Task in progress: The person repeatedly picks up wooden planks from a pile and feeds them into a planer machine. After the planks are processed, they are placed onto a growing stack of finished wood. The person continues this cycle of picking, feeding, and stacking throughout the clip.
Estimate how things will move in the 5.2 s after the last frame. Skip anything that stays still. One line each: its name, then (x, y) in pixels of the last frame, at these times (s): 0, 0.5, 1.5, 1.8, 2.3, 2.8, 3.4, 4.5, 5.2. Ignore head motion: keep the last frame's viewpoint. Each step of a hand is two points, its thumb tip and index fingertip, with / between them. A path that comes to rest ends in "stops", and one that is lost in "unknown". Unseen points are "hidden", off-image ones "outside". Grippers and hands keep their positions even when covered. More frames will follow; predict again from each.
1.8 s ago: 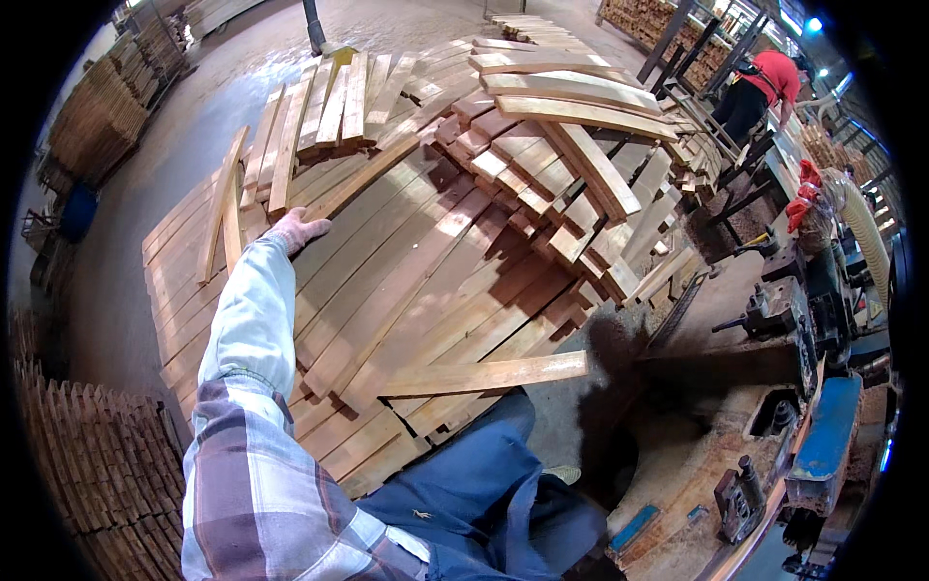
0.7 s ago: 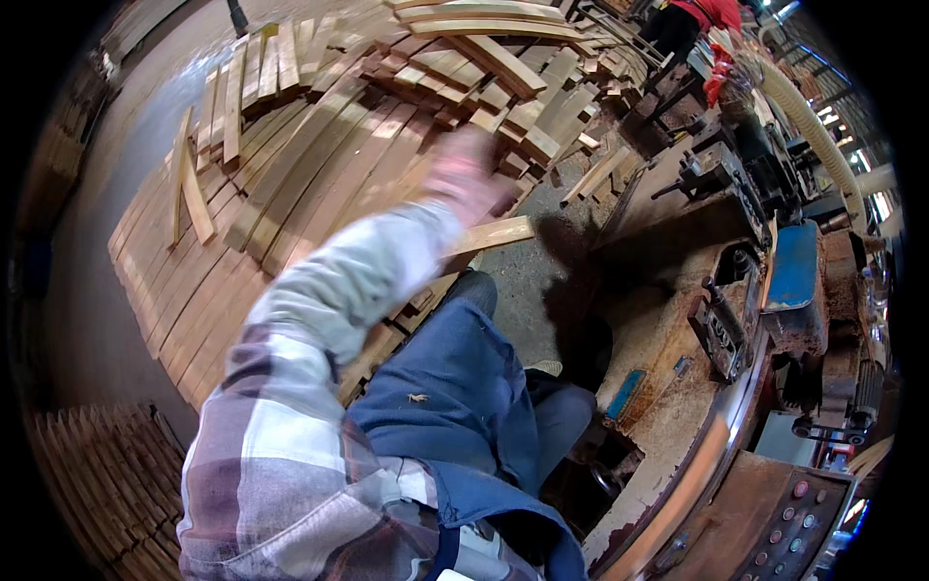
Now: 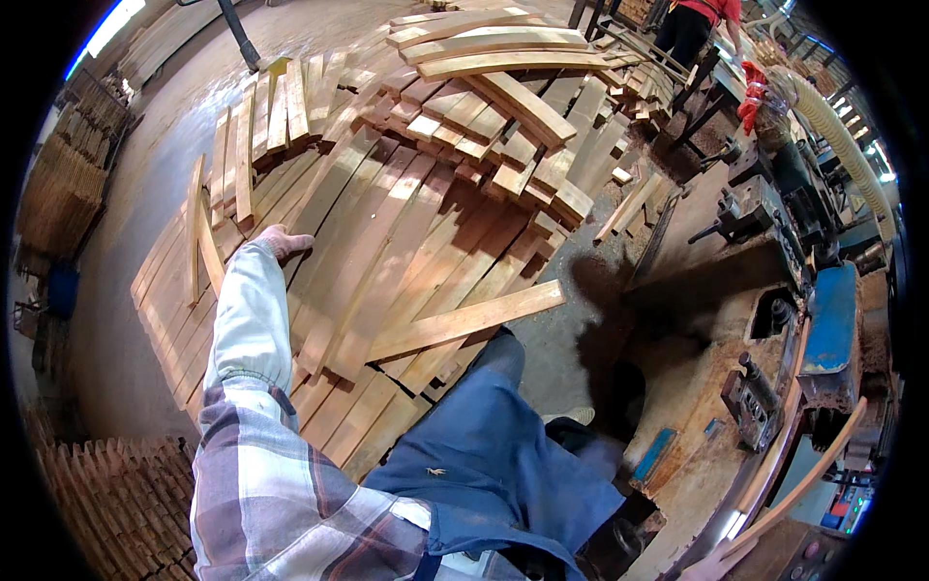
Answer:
curved wooden plank: (801, 479) (731, 526) (703, 561) outside (801, 456) (733, 560) (792, 475) (771, 489) hidden
curved wooden plank: (385, 276) (385, 276) (385, 276) (385, 276) (385, 276) (385, 276) (398, 221) (751, 359) (783, 540)
left hand: (311, 245)/(290, 242) (318, 266)/(299, 263) outside/(657, 580) (599, 426)/(617, 392) (428, 293)/(405, 243) (385, 286)/(372, 237) (368, 281)/(363, 237) (736, 465)/(735, 405) (439, 346)/(429, 303)
right hand: (722, 541)/(749, 536) outside outside outside (749, 517)/(776, 509) outside (729, 540)/(751, 530) (655, 513)/(719, 481) outside

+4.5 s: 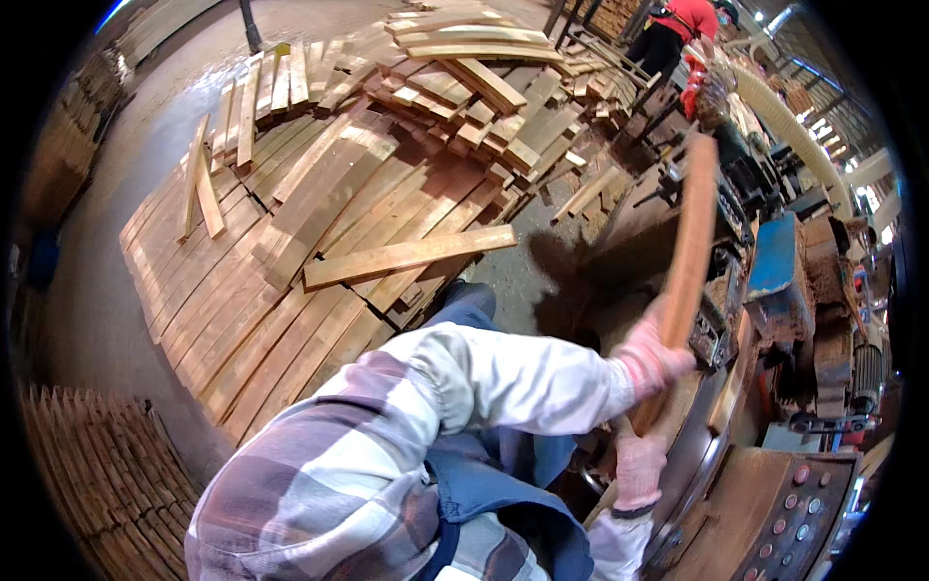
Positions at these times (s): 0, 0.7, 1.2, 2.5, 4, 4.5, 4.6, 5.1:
curved wooden plank: (411, 254) (421, 252) (359, 168) (321, 194) (397, 192) (735, 314) (734, 410) (713, 501)
curved wooden plank: (688, 269) (764, 476) (742, 435) (685, 501) (728, 409) hidden hidden hidden
small stack of curved planks: hidden hidden hidden hidden (313, 210) (313, 210) (313, 210) (342, 182)
left hand: (689, 353)/(677, 299) (407, 277)/(401, 238) (334, 231)/(312, 193) (444, 202)/(427, 183) (395, 230)/(389, 220) (648, 447)/(676, 379) (622, 395)/(638, 336) (293, 228)/(267, 210)
right hand: (617, 414)/(678, 385) (689, 523)/(712, 527) (664, 511)/(689, 507) (609, 569)/(651, 565) (687, 485)/(704, 472) (638, 453)/(684, 435) (635, 518)/(688, 511) (613, 580)/outside

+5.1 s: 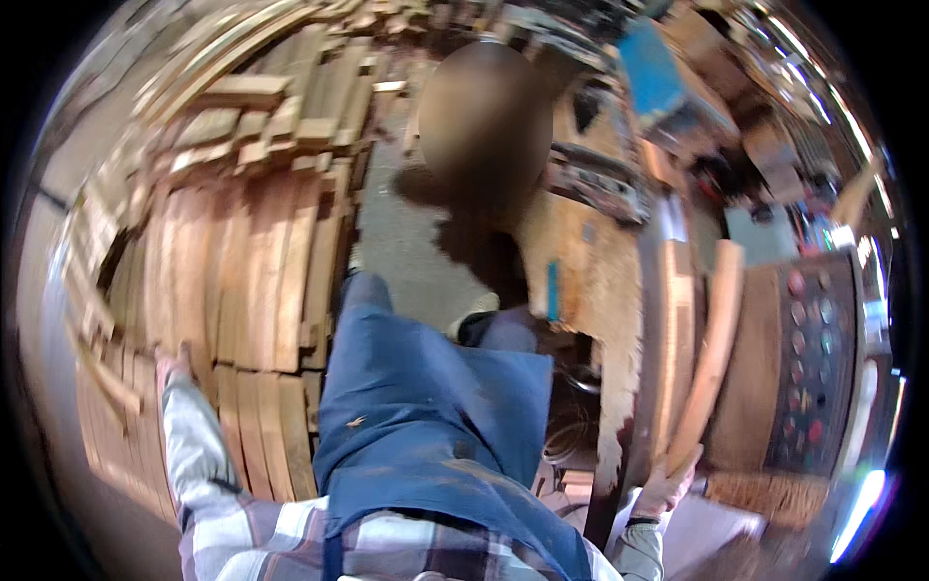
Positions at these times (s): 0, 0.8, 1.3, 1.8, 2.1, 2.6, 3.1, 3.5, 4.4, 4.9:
curved wooden plank: (152, 269) (152, 269) (152, 269) (152, 269) (152, 269) (152, 269) (152, 269) (152, 269) (152, 295) (164, 244)
curved wooden plank: (714, 349) (686, 378) (687, 318) (734, 191) (689, 299) (684, 256) hidden hidden hidden hidden
small stack of curved planks: (189, 276) (181, 276) (183, 294) (196, 284) (211, 268) (207, 326) (572, 191) (675, 386) (689, 332) (762, 276)
left hand: (185, 344)/(156, 345) (251, 354)/(194, 334) (224, 377)/(184, 364) (231, 362)/(193, 350) (238, 351)/(197, 341) (254, 343)/(240, 340) (626, 343)/(587, 299) (593, 385)/(603, 338) (175, 304)/(149, 304) (190, 297)/(172, 304)
right hand: (662, 461)/(701, 447) (651, 473)/(676, 456) (662, 413)/(683, 396) (693, 276)/(713, 265) (652, 422)/(681, 400) (678, 328)/(688, 310) (585, 371)/(652, 323) (639, 489)/(685, 460) (655, 457)/(690, 435) (707, 338)/(730, 331)

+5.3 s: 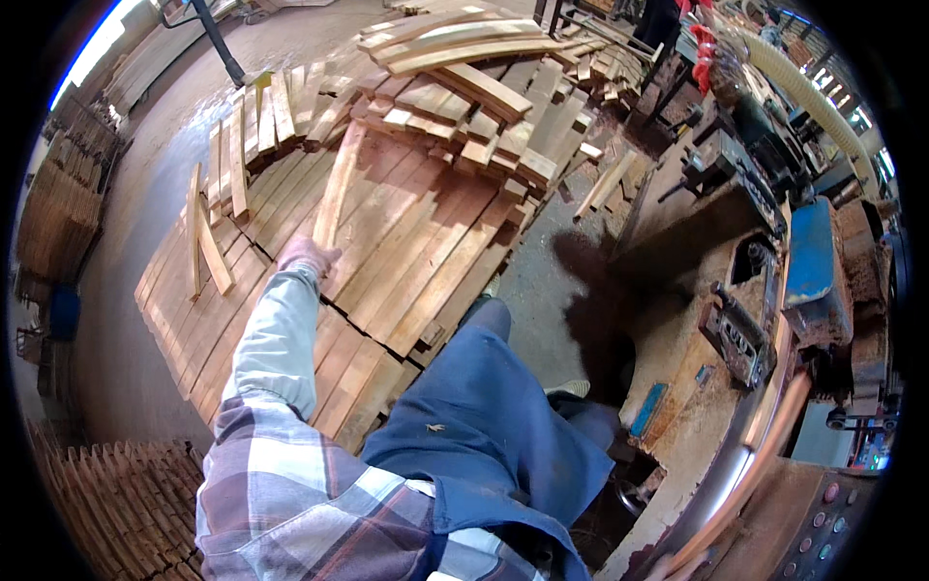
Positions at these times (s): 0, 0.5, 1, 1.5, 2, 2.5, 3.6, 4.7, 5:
curved wooden plank: (338, 182) (317, 248) (675, 312) (694, 535) (775, 301) hidden hidden hidden hidden
small stack of curved planks: (755, 465) (746, 443) (756, 457) hidden hidden hidden hidden hidden hidden
bundle of wooden planks: (258, 123) (258, 123) (258, 123) (258, 123) (258, 123) (258, 123) (263, 131) (258, 138) (269, 157)
curved wooden plank: (334, 113) (334, 113) (334, 113) (334, 113) (334, 113) (343, 86) (291, 112) (279, 119) (288, 132)
left hand: (336, 251)/(316, 255) (302, 312)/(306, 319) (603, 470)/(612, 434) (606, 486)/(613, 463) (533, 271)/(534, 262) (342, 134)/(321, 124) (227, 179)/(206, 196) (246, 165)/(254, 179) (268, 191)/(280, 200)
right hand: (668, 562)/(699, 555) (699, 521)/(721, 508) (648, 449)/(690, 408) outside (751, 430)/(766, 427) (662, 276)/(664, 258) (300, 107)/(333, 93) (291, 111)/(289, 127) (304, 134)/(309, 149)

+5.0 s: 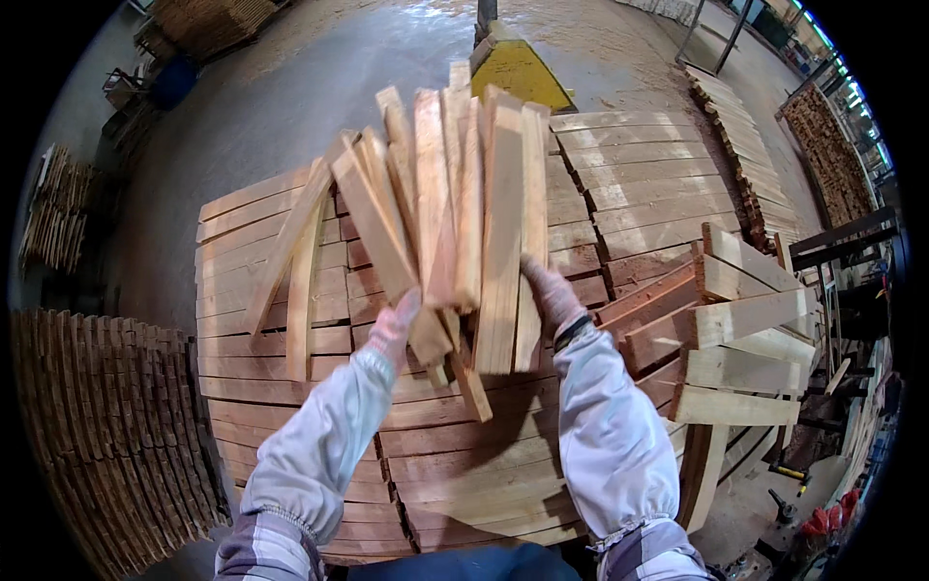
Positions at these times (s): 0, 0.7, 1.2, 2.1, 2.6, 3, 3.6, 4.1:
bundle of wooden planks: (450, 225) (431, 357) (432, 363) (450, 459) stops
pair of curved planks: (295, 254) (296, 239) (311, 233) (298, 378) (264, 471) (379, 504) (376, 456) (469, 543)
curved wooden plank: hidden (406, 172) (406, 172) (385, 241) (596, 502) outside outside outside
left hand: (416, 293)/(426, 300) (290, 311)/(252, 292) (332, 296)/(294, 278) (335, 440)/(298, 419) (294, 485)/(269, 456) (391, 495)/(351, 467) (395, 453)/(373, 427) (466, 557)/(481, 534)
right hand: (518, 256)/(507, 259) (514, 319)/(532, 294) (500, 271)/(513, 259) (368, 298)/(389, 258) outside/(577, 539) outside outside outside

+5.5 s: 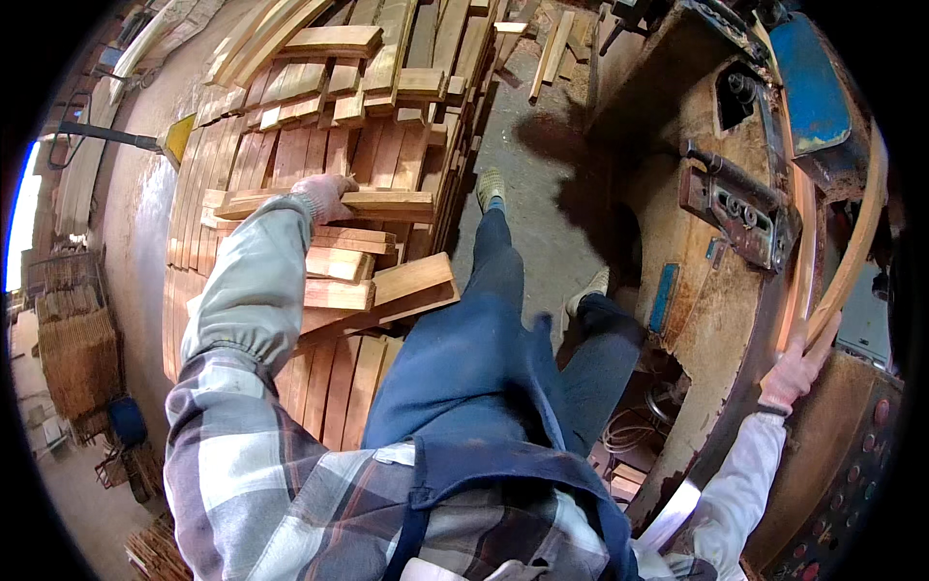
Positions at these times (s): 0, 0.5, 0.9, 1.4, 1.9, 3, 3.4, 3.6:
pair of curved planks: (849, 269) (765, 386) (802, 257) hidden hidden hidden hidden hidden
pair of curved planks: (331, 203) (326, 199) (323, 210) (475, 108) (749, 397) (740, 426) (794, 314) (799, 301)
curved wooden plank: hidden hidden hidden hidden (288, 237) (313, 200) (314, 260) (428, 253)
left hand: (346, 219)/(352, 190) (337, 210)/(338, 193) (341, 217)/(352, 198) outside (755, 295)/(735, 229) (312, 236)/(316, 196) (341, 234)/(344, 214) (499, 233)/(500, 230)
right hand: (806, 328)/(835, 318) (714, 482)/(739, 466) (794, 316)/(809, 295) (533, 249)/(550, 165) (694, 492)/(737, 469) (679, 513)/(710, 505) (771, 385)/(790, 366) (765, 346)/(788, 318)

